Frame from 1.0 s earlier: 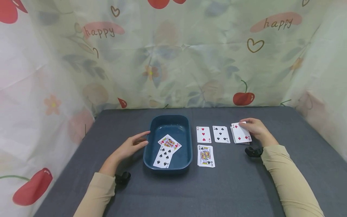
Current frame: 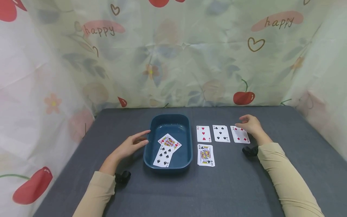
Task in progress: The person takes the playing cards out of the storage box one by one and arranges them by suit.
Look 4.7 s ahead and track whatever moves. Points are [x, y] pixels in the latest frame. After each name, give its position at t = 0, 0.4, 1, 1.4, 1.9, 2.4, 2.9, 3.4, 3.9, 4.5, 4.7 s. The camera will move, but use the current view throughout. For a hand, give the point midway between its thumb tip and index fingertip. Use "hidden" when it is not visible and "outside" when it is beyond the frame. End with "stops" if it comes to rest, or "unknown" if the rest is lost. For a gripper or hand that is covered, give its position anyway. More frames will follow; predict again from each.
seven of spades card: [164, 156] [164, 156] [164, 156] [164, 156] [164, 156] [164, 156] [164, 156] [163, 156] [159, 155] [161, 143] [165, 141]
right hand: [236, 121] [219, 116] [188, 120] [171, 126] [160, 133] [159, 139] [162, 146] [163, 148] [160, 147] [161, 133] [165, 131]

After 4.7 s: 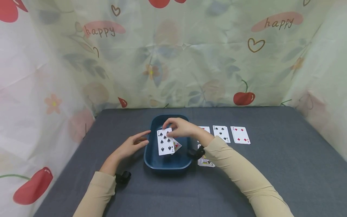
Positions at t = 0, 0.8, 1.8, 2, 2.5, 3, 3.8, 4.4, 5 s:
seven of spades card: [165, 142] [186, 131] [219, 128] [221, 128] [221, 131] stops
right hand: [165, 132] [187, 122] [218, 118] [220, 119] [221, 122] [221, 124] [203, 120] [175, 123] [161, 129]

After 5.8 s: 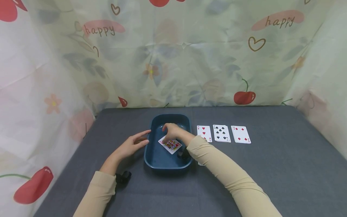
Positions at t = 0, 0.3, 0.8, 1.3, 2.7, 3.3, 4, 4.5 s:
hearts face card: [170, 144] [170, 144] [169, 144] [164, 141] [185, 129] [201, 128] [205, 130] hidden
right hand: [163, 135] [165, 138] [164, 138] [161, 133] [183, 120] [199, 120] [204, 122] unknown

